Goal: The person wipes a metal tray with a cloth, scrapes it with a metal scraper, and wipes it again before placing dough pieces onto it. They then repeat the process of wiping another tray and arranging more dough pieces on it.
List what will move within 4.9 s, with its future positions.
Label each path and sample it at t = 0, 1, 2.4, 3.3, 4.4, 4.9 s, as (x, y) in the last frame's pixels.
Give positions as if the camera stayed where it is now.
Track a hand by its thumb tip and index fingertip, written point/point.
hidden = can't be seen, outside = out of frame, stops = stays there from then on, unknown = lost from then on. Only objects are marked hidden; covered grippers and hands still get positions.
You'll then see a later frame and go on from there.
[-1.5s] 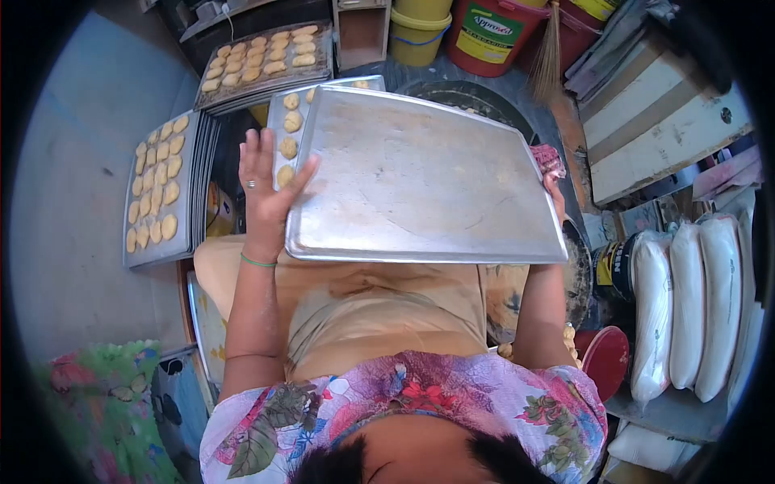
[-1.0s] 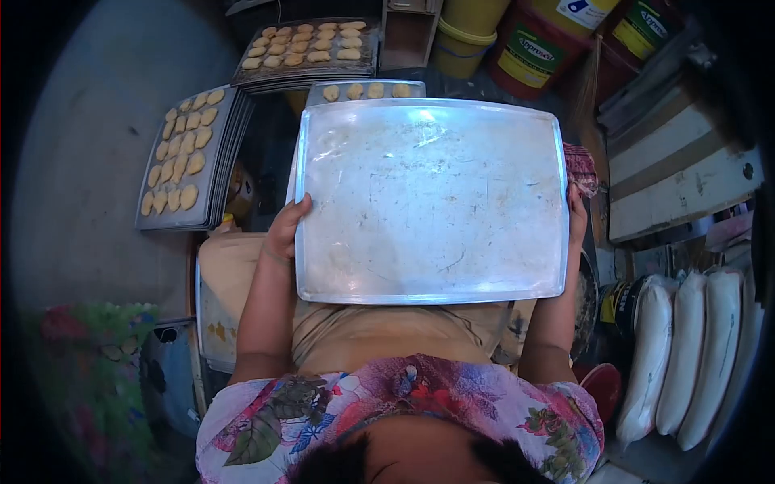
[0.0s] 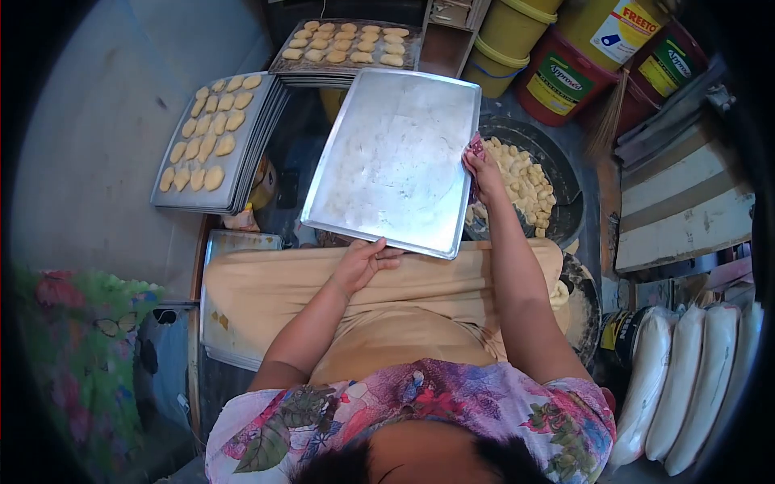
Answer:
shiny metal baking tray: (400, 160) (396, 169) (397, 181) stops
round pink patterned cloth: (477, 150) (493, 290) (453, 306) stops
left hand: (382, 239)/(391, 233) (397, 241)/(410, 250) (399, 269)/(393, 261) (385, 286)/(380, 281) (383, 305)/(382, 307) (397, 293)/(389, 288)
right hand: (467, 152)/(464, 145) (490, 317)/(485, 293) (444, 281)/(443, 279) (433, 292)/(428, 273) (436, 306)/(432, 297) (440, 263)/(448, 257)

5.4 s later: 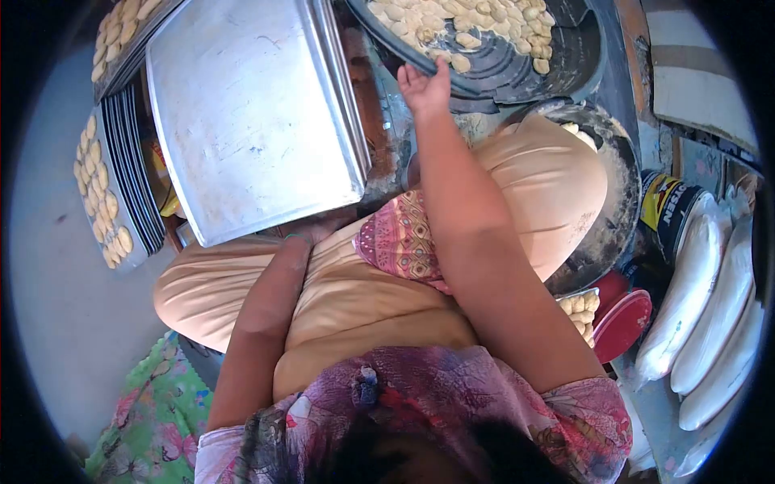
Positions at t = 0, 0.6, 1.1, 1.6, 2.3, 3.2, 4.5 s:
large dark plastic basin of dough: (478, 34) (494, 17) (480, 6) (456, 36) (444, 1) stops
left hand: (354, 218)/(343, 201) (365, 217)/(347, 198) (367, 213)/(350, 194) (373, 214)/(375, 199) (327, 168)/(326, 168) (301, 163)/(299, 166) (157, 289)/(166, 263)
right hand: (443, 57)/(421, 60) (498, 31)/(473, 27) outside (428, 64)/(398, 89) (407, 73)/(392, 95) (386, 77)/(381, 96) (174, 233)/(133, 226)

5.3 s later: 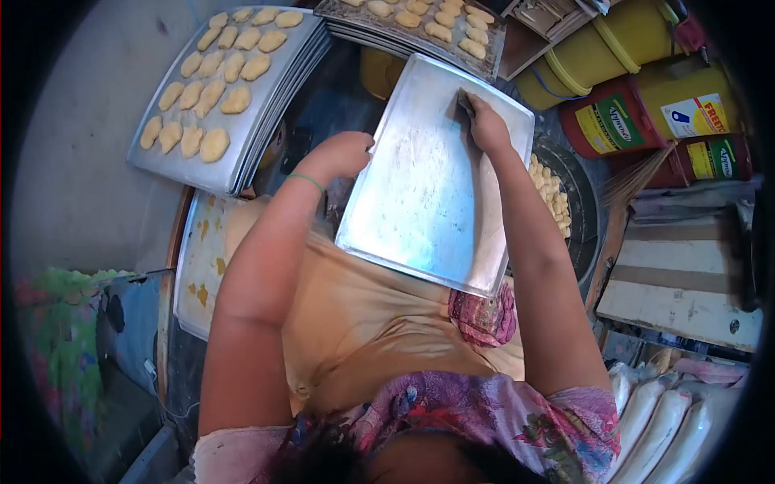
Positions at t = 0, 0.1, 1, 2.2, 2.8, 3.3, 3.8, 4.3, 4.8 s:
round pink patterned cloth: (483, 315) (483, 315) (483, 315) (483, 315) (486, 306) (482, 309) (508, 258) (400, 156) (486, 104)
dark rectangular metal scraper: (465, 106) (446, 139) (445, 245) (367, 91) (217, 102) (210, 110) stops
left hand: (365, 157)/(367, 146) (364, 154)/(368, 145) (354, 158)/(358, 137) (330, 87)/(329, 73) (260, 103)/(229, 93) (362, 154)/(359, 138) (366, 157)/(361, 149) (357, 116)/(355, 142) (378, 160)/(357, 168)
right hand: (476, 114)/(469, 93) (458, 143)/(451, 123) (466, 256)/(451, 226) (456, 245)/(460, 223) (471, 316)/(477, 298) (463, 318)/(477, 297) (526, 250)/(532, 239) (372, 179)/(366, 148) (464, 95)/(474, 78)

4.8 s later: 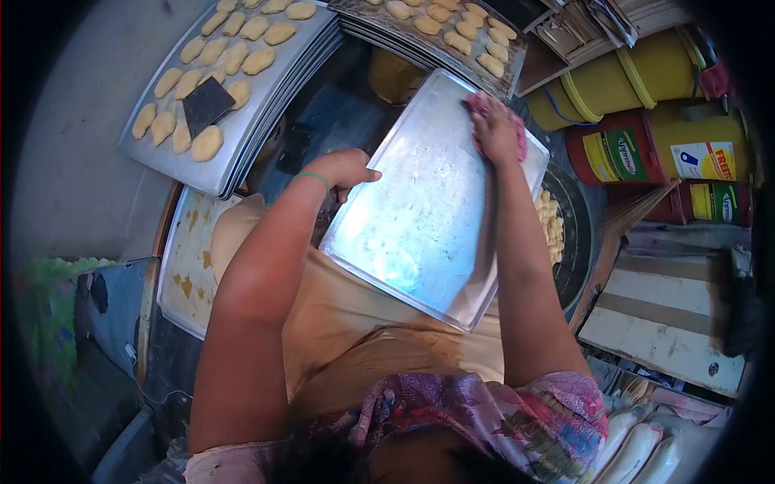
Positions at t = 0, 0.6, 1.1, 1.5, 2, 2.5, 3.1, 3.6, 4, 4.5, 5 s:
shiny metal baking tray: (434, 197) (437, 186) (435, 189) (433, 187) (419, 177) stops
round pink patterned cloth: (496, 125) (391, 254) (417, 241) (561, 290) (530, 370) stops
left hand: (377, 176)/(355, 181) (376, 178)/(358, 180) (376, 177)/(359, 181) (372, 168)/(357, 158) (541, 201)/(538, 180) (548, 173)/(547, 158) stops
right hand: (476, 114)/(488, 97) (390, 288)/(379, 263) (424, 271)/(417, 254) (582, 319)/(584, 305) (576, 290)/(575, 274) (491, 238)/(464, 250) (525, 192)/(517, 196) (511, 217)/(511, 206) (494, 210)/(503, 207) (490, 220)/(499, 215) (521, 228)/(530, 226)

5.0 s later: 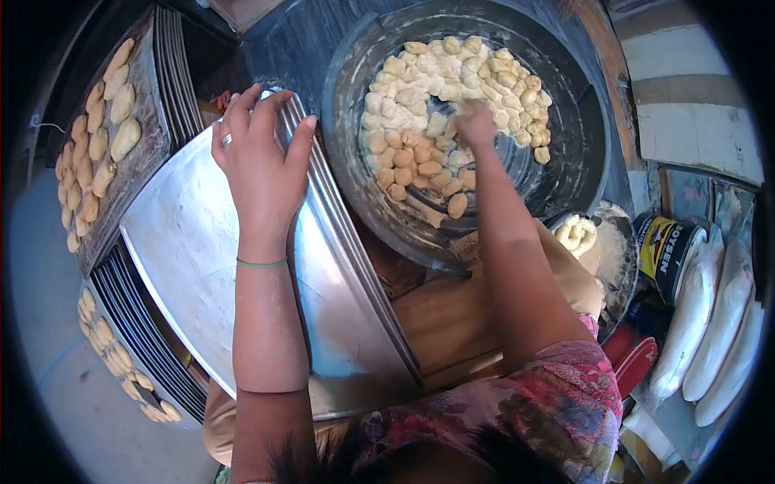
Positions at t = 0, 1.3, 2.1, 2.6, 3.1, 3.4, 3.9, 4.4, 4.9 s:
large handful of dough pieces: hidden hidden hidden hidden (438, 188) (440, 185) (474, 136) (259, 320) (275, 321)
right hand: (456, 119)/(468, 103) (377, 179)/(398, 147) (424, 166)/(417, 150) (408, 180)/(395, 148) (416, 209)/(429, 162) (435, 207)/(435, 169) (466, 154)/(481, 116) (297, 311)/(267, 214) (411, 216)/(450, 182)

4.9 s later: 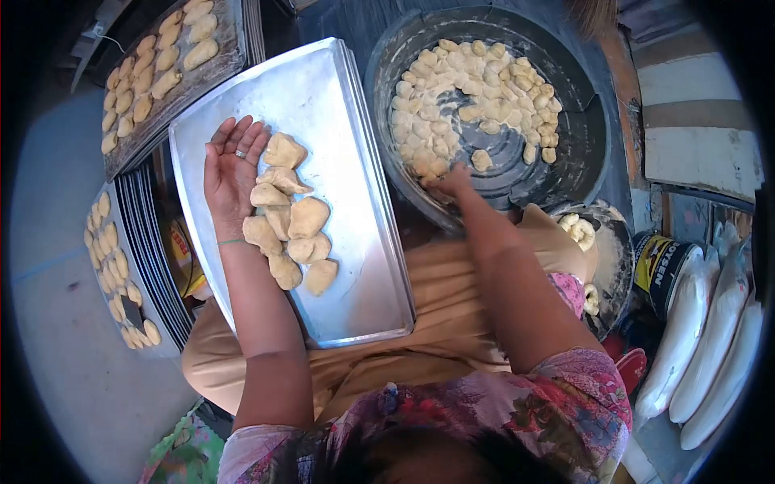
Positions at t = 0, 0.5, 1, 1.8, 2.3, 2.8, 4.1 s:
small handful of dough pieces: hidden (426, 156) (466, 125) (304, 173) (304, 173) (304, 173) hidden
small handful of dough pieces: hidden hidden hidden (482, 120) (472, 106) (454, 78) (264, 201)
left hand: (205, 146)/(234, 121) (206, 145)/(232, 122) (209, 141)/(232, 118) (199, 145)/(228, 120) (201, 146)/(227, 121) (231, 147)/(248, 124) (190, 136)/(179, 127)
right hand: (424, 185)/(463, 164) (424, 170)/(415, 150) (467, 112)/(464, 112) (477, 146)/(505, 137) (458, 118)/(474, 102) (447, 81)/(447, 66) (211, 143)/(224, 118)

